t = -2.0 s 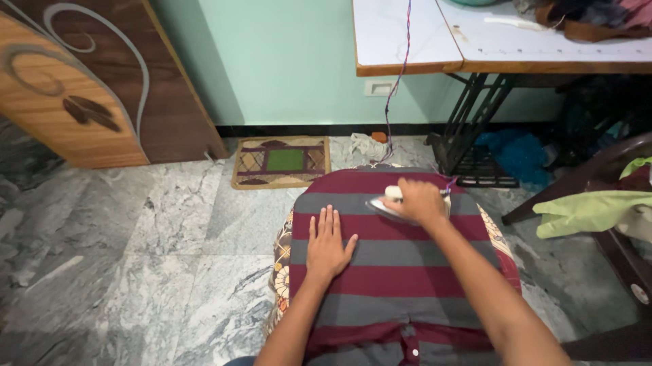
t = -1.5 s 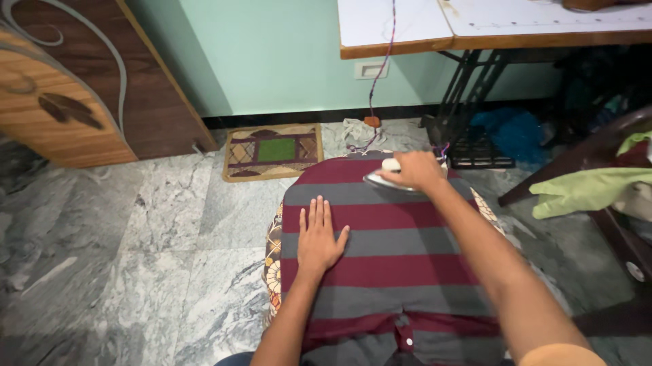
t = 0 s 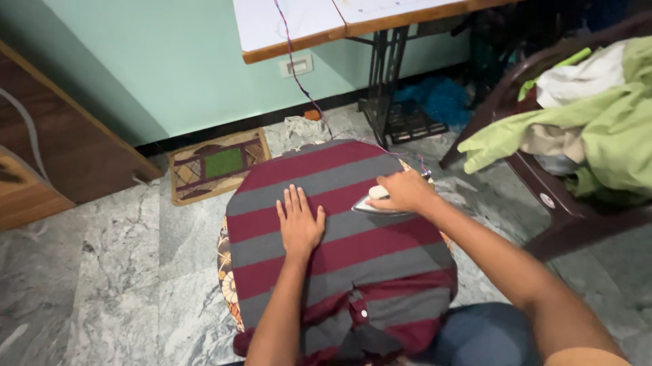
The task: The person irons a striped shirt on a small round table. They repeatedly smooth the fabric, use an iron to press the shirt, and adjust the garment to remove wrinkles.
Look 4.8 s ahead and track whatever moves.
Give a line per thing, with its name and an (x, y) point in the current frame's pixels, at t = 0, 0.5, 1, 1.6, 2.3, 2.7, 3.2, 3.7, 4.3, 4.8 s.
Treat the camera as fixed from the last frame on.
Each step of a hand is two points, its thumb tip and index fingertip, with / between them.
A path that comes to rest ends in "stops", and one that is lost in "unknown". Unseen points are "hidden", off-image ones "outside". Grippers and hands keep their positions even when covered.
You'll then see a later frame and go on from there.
cream and steel electric iron: (391, 201) (426, 222) (430, 235) (433, 223) (409, 181) (395, 157) (382, 160) (375, 166) (407, 249) (352, 271)
left hand: (321, 208)/(297, 189) (322, 211)/(303, 188) (362, 234)/(343, 207) (364, 232)/(345, 204) (363, 231)/(344, 203) (363, 230)/(343, 202) (363, 231)/(343, 203) (358, 231)/(339, 204) (321, 248)/(307, 225) (260, 278)/(246, 252)
right hand: (370, 204)/(384, 190) (398, 219)/(417, 208) (404, 235)/(424, 224) (410, 222)/(424, 208) (386, 177)/(400, 162) (369, 145)/(386, 134) (358, 157)/(371, 145) (355, 165)/(363, 152) (383, 257)/(396, 239) (323, 277)/(340, 258)

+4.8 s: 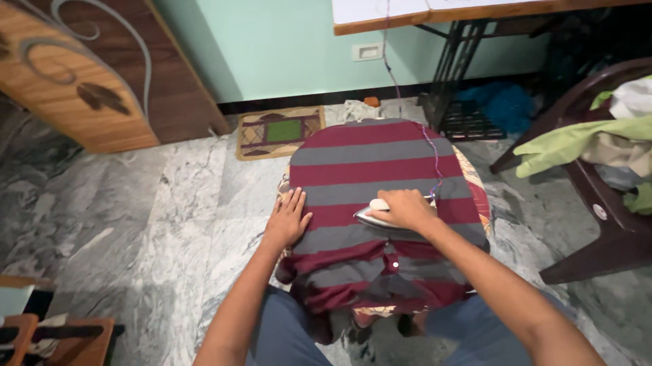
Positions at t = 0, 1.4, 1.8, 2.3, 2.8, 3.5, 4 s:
cream and steel electric iron: (394, 215) (352, 216) (335, 232) (359, 224) (439, 219) (460, 206) (433, 209)
left hand: (310, 215)/(301, 192) (294, 224)/(285, 228) (289, 219)/(281, 221) (308, 211)/(307, 205) (336, 224)/(323, 194) (342, 221)/(327, 195) (342, 221)/(327, 194)
right hand: (369, 214)/(384, 204) (328, 221)/(343, 210) (311, 239)/(324, 225) (343, 234)/(352, 219) (419, 222)/(432, 207) (434, 199)/(455, 194) (410, 206)/(426, 198)

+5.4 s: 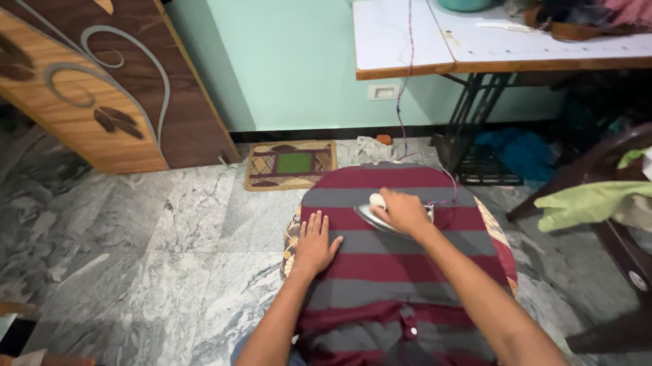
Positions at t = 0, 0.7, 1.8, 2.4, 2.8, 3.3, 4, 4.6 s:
cream and steel electric iron: (393, 216) (364, 181) (452, 181) (476, 68) (469, 14) (465, 4) hidden hidden
left hand: (342, 240)/(325, 217) (340, 240)/(323, 215) (339, 234)/(327, 213) (415, 118)/(407, 105) (427, 93)/(420, 81) (393, 148)/(390, 138) (312, 286)/(296, 276) (314, 255)/(308, 255)
right hand: (372, 208)/(385, 199) (345, 168)/(357, 159) (453, 169)/(455, 165) (484, 77)/(494, 72) (468, 23)/(486, 17) (468, 78)/(480, 63) (504, 282)/(514, 275) (483, 250)/(486, 255)

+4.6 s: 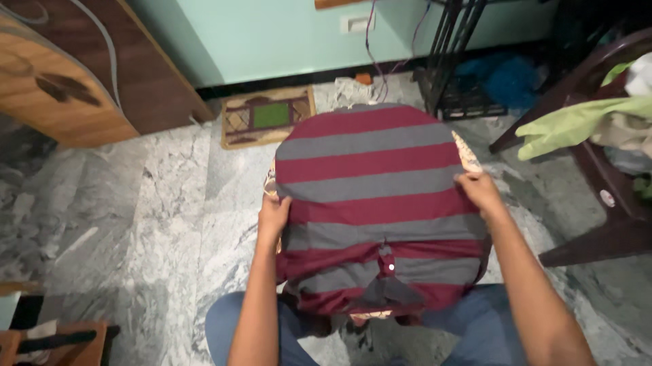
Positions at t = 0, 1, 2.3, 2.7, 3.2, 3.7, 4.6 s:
maroon and grey striped polo shirt: (377, 205) (370, 171) (376, 185) (377, 182) (373, 178) (374, 178) (367, 183)
left hand: (290, 198)/(285, 199) (284, 174)/(282, 172) (348, 238)/(357, 227) (346, 245)/(369, 220) (363, 267)/(368, 259) (397, 269)/(382, 247) (367, 263)/(352, 249)
right hand: (456, 174)/(460, 179) (443, 159)/(446, 153) (422, 246)/(416, 234) (425, 244)/(422, 237) (413, 234)/(420, 231) (418, 242)/(419, 225) (398, 230)/(403, 228)

